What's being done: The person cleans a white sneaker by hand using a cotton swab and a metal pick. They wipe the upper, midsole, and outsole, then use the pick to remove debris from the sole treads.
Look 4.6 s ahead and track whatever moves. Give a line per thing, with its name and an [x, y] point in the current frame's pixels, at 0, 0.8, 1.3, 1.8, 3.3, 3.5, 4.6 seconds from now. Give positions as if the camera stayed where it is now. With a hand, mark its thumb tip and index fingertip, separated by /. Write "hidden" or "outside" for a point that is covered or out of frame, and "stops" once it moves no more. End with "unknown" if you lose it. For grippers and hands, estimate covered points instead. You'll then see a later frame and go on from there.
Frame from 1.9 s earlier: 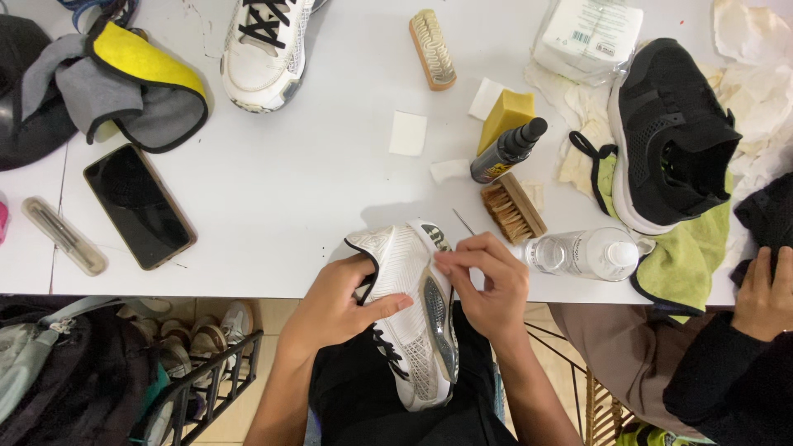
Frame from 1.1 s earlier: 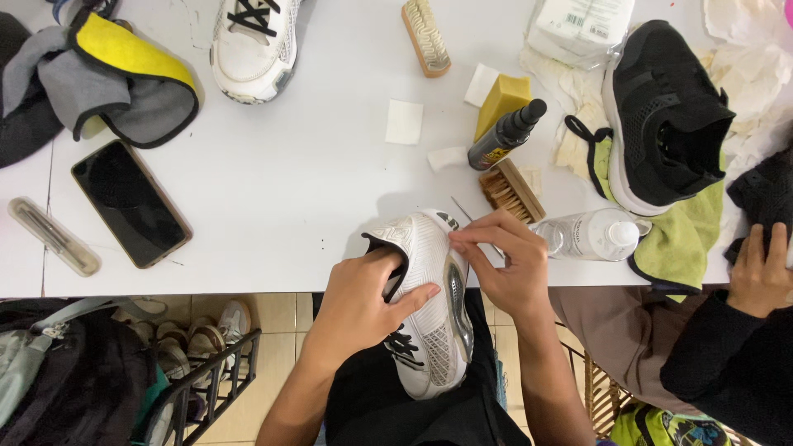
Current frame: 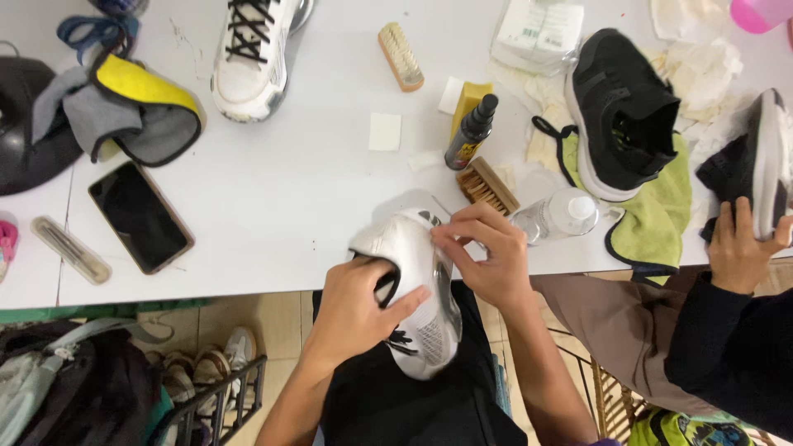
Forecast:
white sneaker with black laces: [413, 291] [374, 302] [397, 286] [396, 277] [366, 265] stops
left hand: [431, 293]/[388, 299] [406, 298]/[367, 345] [453, 323]/[384, 334] [430, 338]/[370, 328] [359, 331]/[339, 339] [358, 335]/[341, 339] [357, 363]/[336, 357]
right hand: [436, 230]/[435, 233] [427, 345]/[438, 347] [456, 340]/[465, 339] [460, 338]/[461, 337] [400, 345]/[407, 343] [410, 341]/[403, 348] [411, 318]/[424, 319]

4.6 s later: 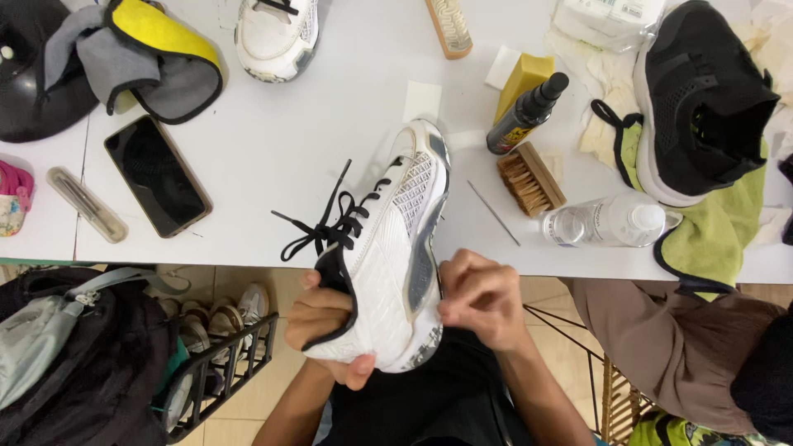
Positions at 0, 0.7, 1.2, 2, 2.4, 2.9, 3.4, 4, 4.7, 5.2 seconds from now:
white sneaker with black laces: [388, 254] [407, 233] [411, 246] [408, 248] [413, 253] [408, 240] [411, 238] [399, 232] [400, 230] [382, 238]
left hand: [375, 359]/[353, 347] [391, 298]/[367, 265] [390, 312]/[374, 287] [377, 307]/[361, 295] [377, 303]/[343, 283] [376, 281]/[333, 225] [413, 285]/[356, 222] [405, 270]/[379, 213] [407, 272]/[378, 215] [482, 293]/[476, 198]
right hand: [435, 316]/[449, 318] [453, 243]/[457, 236] [463, 220]/[462, 221] [479, 207]/[476, 206] [504, 207]/[498, 209] [503, 210]/[502, 210] [504, 215]/[500, 211] [484, 227]/[488, 224] [481, 229]/[489, 226] [517, 216]/[515, 213]

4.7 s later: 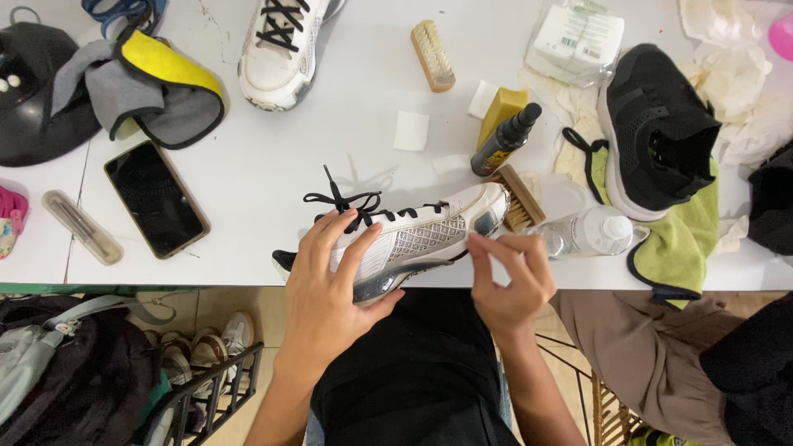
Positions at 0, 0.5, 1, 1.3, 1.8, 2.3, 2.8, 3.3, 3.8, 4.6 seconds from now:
white sneaker with black laces: [396, 243] [379, 250] [367, 254] stops
small white cotton wad: hidden [497, 227] [493, 233] [491, 236] [487, 242] [487, 238] [486, 234] hidden hidden hidden
left hand: [403, 283]/[376, 228] [474, 301]/[466, 212] [458, 252]/[464, 220] [461, 264]/[467, 231] [470, 263]/[469, 231] [467, 265]/[465, 229] [467, 263]/[462, 223] [471, 263]/[461, 224] [475, 264]/[462, 226] [469, 260]/[463, 225]
right hand: [471, 242]/[478, 238] [503, 228]/[501, 226] [474, 243]/[477, 239] [476, 250]/[479, 247] [489, 242]/[490, 238] [474, 246]/[478, 241] [488, 236]/[491, 232] [476, 239]/[481, 241] [468, 244]/[475, 244] [472, 239]/[474, 240]

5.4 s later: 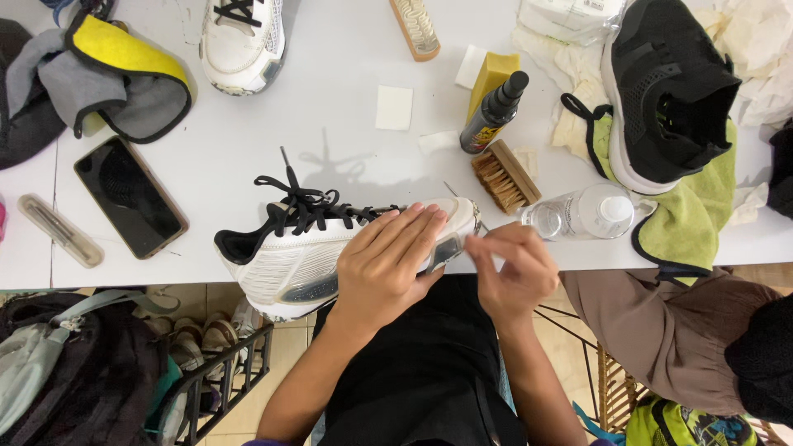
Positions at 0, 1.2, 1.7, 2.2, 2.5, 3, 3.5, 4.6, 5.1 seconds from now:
white sneaker with black laces: [347, 254] [370, 240] [332, 271] [408, 295] stops
small white cotton wad: hidden [503, 257] [486, 282] [474, 273] [469, 274] [471, 256] [445, 266] [456, 268] [473, 255]
left hand: [451, 250]/[444, 213] [445, 286]/[455, 285] [304, 319]/[268, 247] [401, 242]/[368, 197] [394, 243]/[380, 193] [386, 245]/[381, 183] [391, 246]/[387, 189] [386, 248]/[384, 194] [381, 250]/[379, 194]
right hand: [466, 235]/[468, 237] [515, 259]/[509, 251] [479, 284]/[483, 283] [467, 275]/[473, 273] [459, 279]/[470, 273] [464, 261]/[474, 247] [456, 264]/[450, 273] [462, 268]/[460, 276] [475, 254]/[471, 262]

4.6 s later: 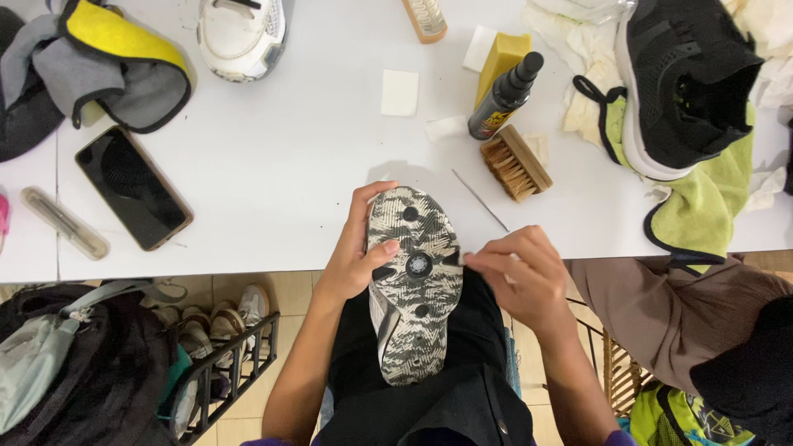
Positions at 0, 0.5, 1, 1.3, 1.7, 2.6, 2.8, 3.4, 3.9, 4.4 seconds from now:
white sneaker with black laces: [414, 285] [414, 283] [411, 281] [413, 280] [412, 284] [411, 286] [409, 286] [409, 286] [386, 279] [342, 254]
small white cotton wad: [463, 258] [481, 244] hidden hidden hidden hidden hidden hidden hidden hidden
left hand: [392, 238]/[389, 182] [387, 240]/[384, 183] [399, 234]/[392, 180] [405, 235]/[394, 180] [406, 236]/[395, 181] [390, 227]/[390, 181] [378, 212]/[393, 181] [383, 219]/[393, 186] [342, 246]/[335, 193] [281, 250]/[230, 206]
right hand: [470, 257]/[467, 265] [483, 243]/[479, 251] [429, 253]/[424, 258] [435, 260]/[435, 263] [419, 269]/[421, 275] [431, 268]/[427, 274] [391, 270]/[385, 283] [415, 213]/[414, 215] [441, 260]/[441, 260] [395, 267]/[393, 265]

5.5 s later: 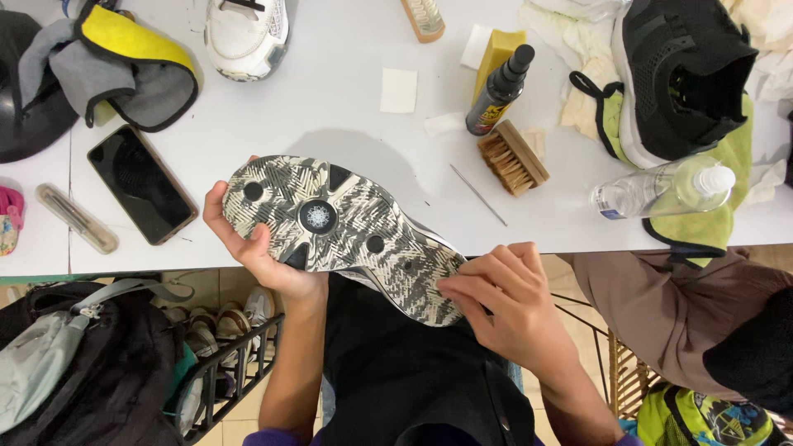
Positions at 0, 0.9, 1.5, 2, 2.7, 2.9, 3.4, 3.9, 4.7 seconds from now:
white sneaker with black laces: [349, 235] [346, 234] [353, 232] [411, 300] [421, 285] stops
small white cotton wad: hidden [457, 300] [468, 304] [500, 267] [453, 241] [455, 242] [472, 257] [524, 238] [508, 216]
clear plastic bottle: [664, 190] [664, 190] [664, 190] [664, 190] [664, 190] [664, 190] [664, 190] [664, 190] [565, 235]
left hand: [265, 227]/[224, 185] [250, 221]/[219, 184] [264, 207]/[240, 173] [392, 237]/[395, 183] [455, 248]/[462, 225] [448, 245]/[467, 226] [470, 250]/[482, 228] [537, 241]/[531, 239] [510, 212]/[506, 210]
right hand: [441, 286]/[444, 288] [462, 300]/[455, 307] [471, 306]/[474, 307] [503, 266]/[502, 267] [466, 253]/[468, 244] [458, 254]/[460, 241] [469, 263]/[474, 254] [618, 223]/[648, 256] [549, 229]/[552, 210]

